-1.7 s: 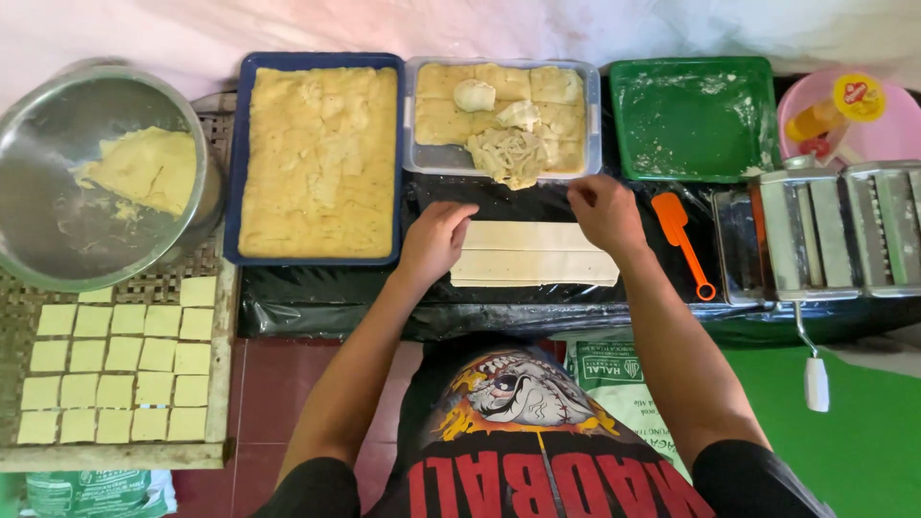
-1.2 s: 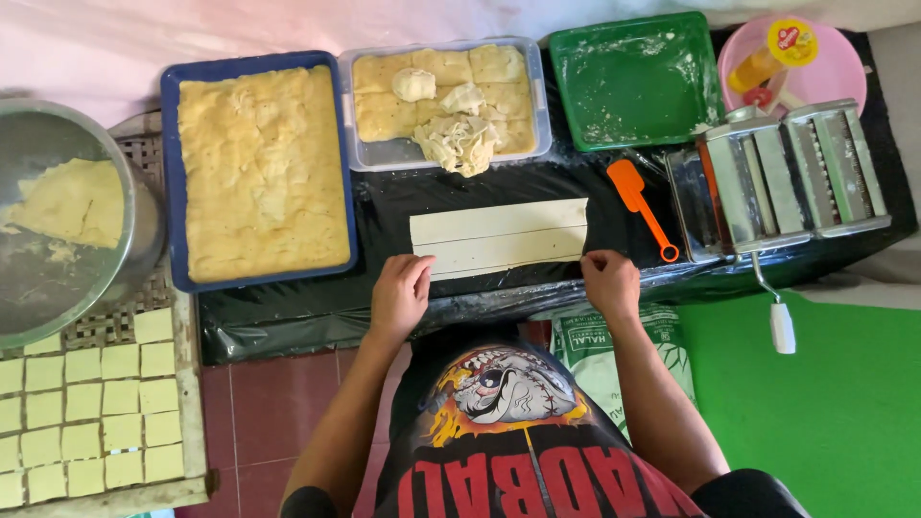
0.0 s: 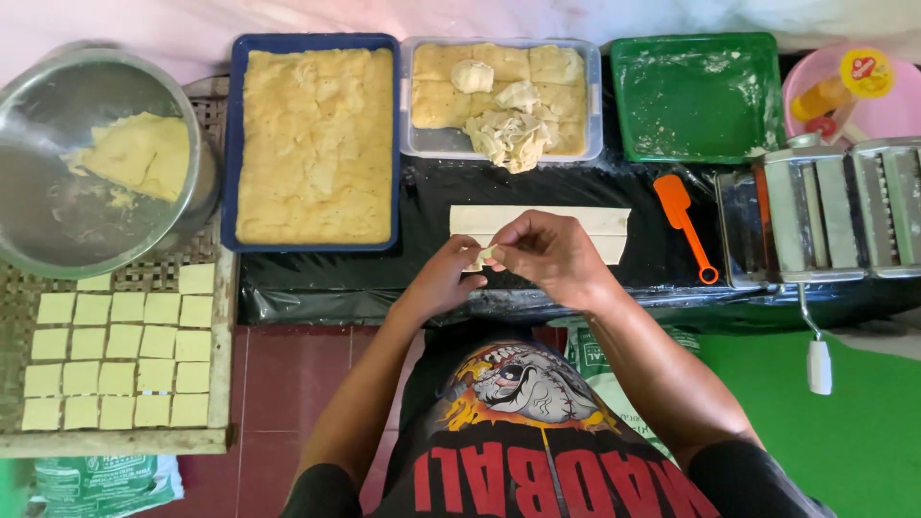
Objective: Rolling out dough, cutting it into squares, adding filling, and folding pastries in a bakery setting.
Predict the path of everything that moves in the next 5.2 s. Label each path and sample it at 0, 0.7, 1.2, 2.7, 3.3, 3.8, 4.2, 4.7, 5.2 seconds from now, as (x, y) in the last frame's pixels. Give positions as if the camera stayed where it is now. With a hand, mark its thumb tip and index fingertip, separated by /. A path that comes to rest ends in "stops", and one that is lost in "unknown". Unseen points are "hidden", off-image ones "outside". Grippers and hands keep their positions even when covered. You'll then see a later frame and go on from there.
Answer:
orange plastic spatula: (685, 226) (685, 226) (685, 226) (587, 244) (454, 225) (460, 240) (451, 229) (444, 226) (443, 228)
long thin dough strip: (486, 258) (466, 247) (493, 186) hidden hidden hidden hidden hidden hidden
left hand: (486, 285)/(481, 264) (469, 245)/(460, 224) (456, 222)/(462, 211) (441, 259)/(454, 194) (440, 261)/(455, 196) (438, 209)/(435, 200) (439, 201)/(435, 195) (434, 204)/(434, 199) (433, 201)/(429, 203)
right hand: (496, 260)/(499, 251) (475, 267)/(471, 225) (498, 210)/(494, 203) (588, 245)/(585, 243) (452, 233)/(463, 221) (456, 240)/(473, 242) (453, 229)/(465, 234) stops

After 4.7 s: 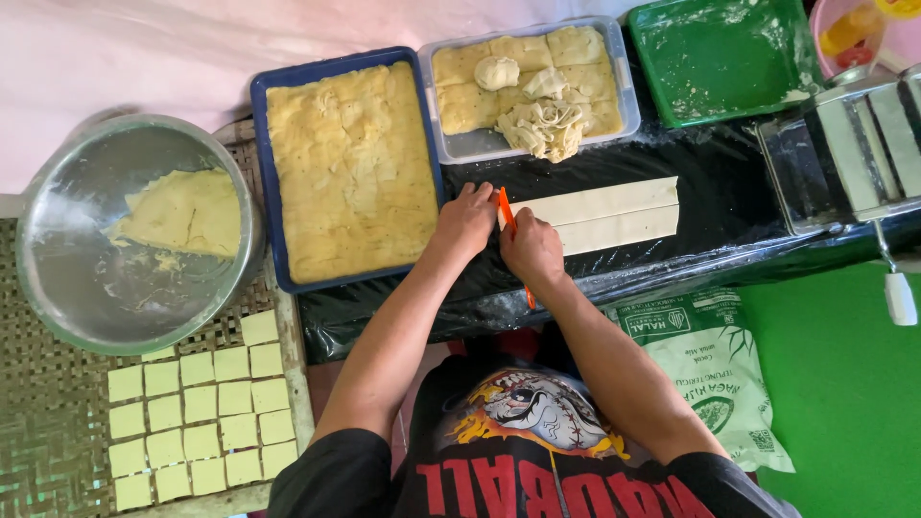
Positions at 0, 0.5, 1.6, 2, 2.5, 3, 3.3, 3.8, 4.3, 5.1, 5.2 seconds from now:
orange plastic spatula: (511, 229) (508, 231) (541, 289) (551, 229) (554, 222) (553, 222) (570, 264) (608, 243) (606, 218) (608, 240) (616, 255)
left hand: (492, 209)/(489, 204) (492, 207)/(485, 209) (486, 209)/(489, 197) (515, 194)/(524, 189) (518, 192)/(523, 195) (517, 189)/(530, 188) (510, 191)/(533, 185) (541, 189)/(559, 190) (562, 185)/(565, 196) (561, 180)/(569, 186) (555, 180)/(570, 185)
right hand: (510, 228)/(520, 234) (508, 232)/(518, 237) (531, 288)/(543, 292) (542, 227)/(554, 231) (544, 223)/(553, 228) (544, 226)/(552, 231) (558, 265)/(566, 269) (590, 243)/(598, 246) (585, 219)/(595, 224) (589, 242)/(595, 245) (593, 259)/(600, 261)

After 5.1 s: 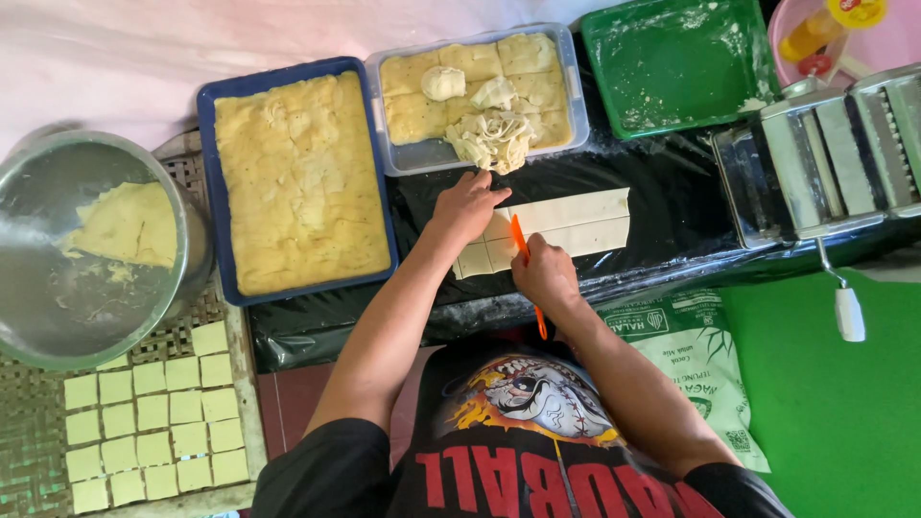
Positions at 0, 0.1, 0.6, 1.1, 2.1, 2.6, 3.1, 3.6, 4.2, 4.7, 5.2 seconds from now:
orange plastic spatula: (525, 259) (532, 275) (559, 255) (556, 229) (597, 272) (586, 220) (587, 218) (596, 254) (624, 224) (616, 215) (627, 259)
left hand: (492, 194)/(504, 199) (486, 195)/(506, 199) (501, 201)/(523, 196) (526, 198)/(538, 194) (525, 206)/(544, 189) (556, 189)/(567, 184) (564, 187)/(570, 184) (561, 187)/(577, 177) (587, 182)/(603, 179) (591, 181)/(595, 181) (591, 180)/(610, 174)
right hand: (523, 257)/(531, 260) (526, 274)/(534, 276) (556, 251)/(563, 254) (554, 226)/(564, 231) (595, 267)/(602, 271) (585, 216)/(595, 219) (588, 215)/(597, 219) (597, 250)/(604, 251) (622, 221)/(631, 221) (618, 211)/(625, 213) (630, 257)/(634, 255)

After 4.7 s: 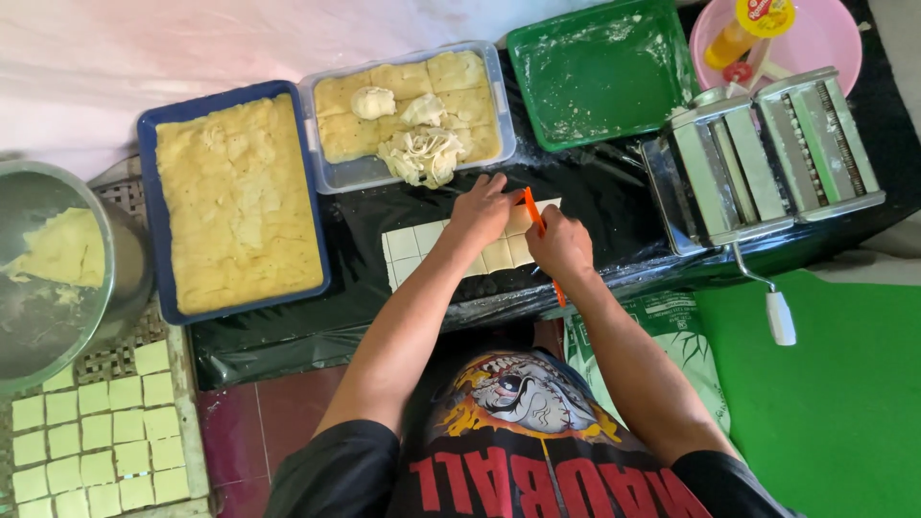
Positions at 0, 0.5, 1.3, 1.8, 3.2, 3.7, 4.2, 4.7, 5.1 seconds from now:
orange plastic spatula: (541, 233) (552, 277) (572, 230) (571, 233) (599, 171) (607, 194) stops
short dough trimming: hidden hidden hidden hidden (565, 227) (563, 223) (574, 244) (571, 240) hidden
left hand: (507, 202)/(514, 201) (505, 201)/(526, 194) (541, 206)/(553, 194) (549, 197)/(556, 195) (407, 304)/(415, 285) (395, 300)/(402, 283) (388, 296)/(395, 279) (380, 267)/(383, 254) (380, 264)/(382, 251)
right hand: (538, 230)/(546, 231) (549, 276)/(555, 273) (570, 229)/(578, 228) (569, 230)/(578, 229) (593, 196)/(595, 155) (565, 217)/(562, 206) (582, 244)/(583, 239) (570, 241)/(568, 234) (565, 244)/(567, 240)

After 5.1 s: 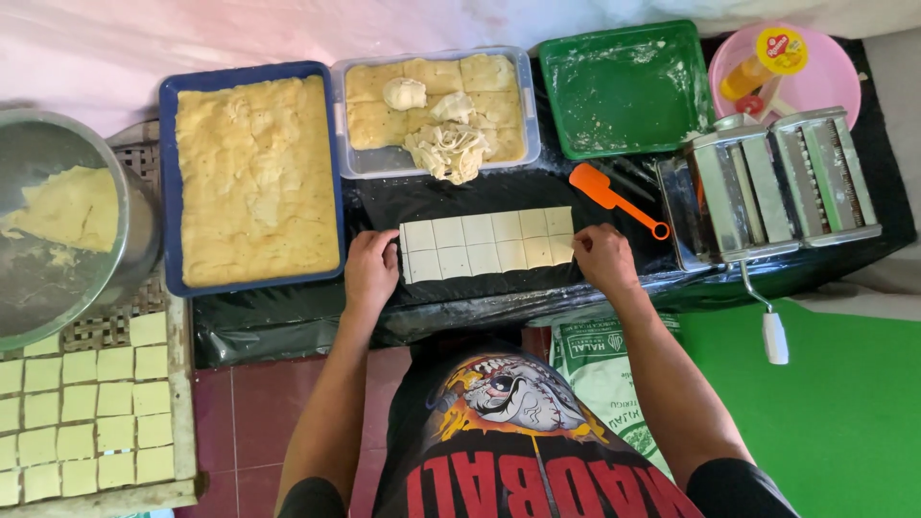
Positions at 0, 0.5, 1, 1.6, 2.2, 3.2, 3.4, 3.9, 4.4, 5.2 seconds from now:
short dough trimming: (404, 253) (404, 253) (404, 253) (403, 258) (402, 264) (402, 273) (399, 274) (404, 205) (444, 136) hidden
small dough square: (561, 249) (561, 249) (561, 249) (561, 249) (562, 247) (555, 239) (515, 200) hidden hidden hidden
left hand: (393, 248)/(397, 235) (395, 248)/(398, 235) (403, 240)/(405, 226) (395, 243)/(395, 245) (405, 266)/(403, 247) (402, 273)/(405, 260) (398, 277)/(398, 271) (396, 212)/(402, 207) (440, 155)/(450, 154) (471, 178)/(488, 134)
right hand: (575, 246)/(577, 242) (574, 247)/(576, 246) (574, 249)/(579, 249) (570, 250)/(578, 243) (569, 251)/(573, 241) (568, 248)/(566, 238) (529, 205)/(527, 194) (438, 160)/(441, 168) (533, 196)/(524, 185) (580, 243)/(579, 232)

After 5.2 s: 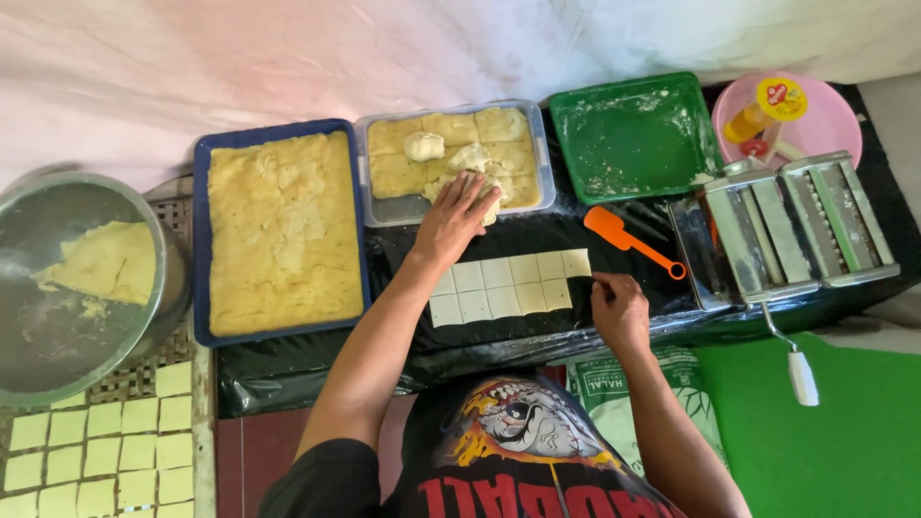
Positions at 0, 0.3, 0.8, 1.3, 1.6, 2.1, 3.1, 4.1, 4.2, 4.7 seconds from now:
left hand: (484, 227)/(501, 188) (490, 228)/(501, 189) (478, 217)/(499, 188) (491, 236)/(501, 182) (498, 219)/(508, 182) (497, 216)/(506, 181) (453, 217)/(472, 178) (498, 220)/(487, 175) stops
right hand: (595, 288)/(594, 277) (593, 291)/(592, 281) (600, 294)/(596, 284) (598, 292)/(594, 282) (600, 293)/(595, 284) (598, 292)/(592, 282) (599, 298)/(594, 291) (585, 258)/(588, 246) stops

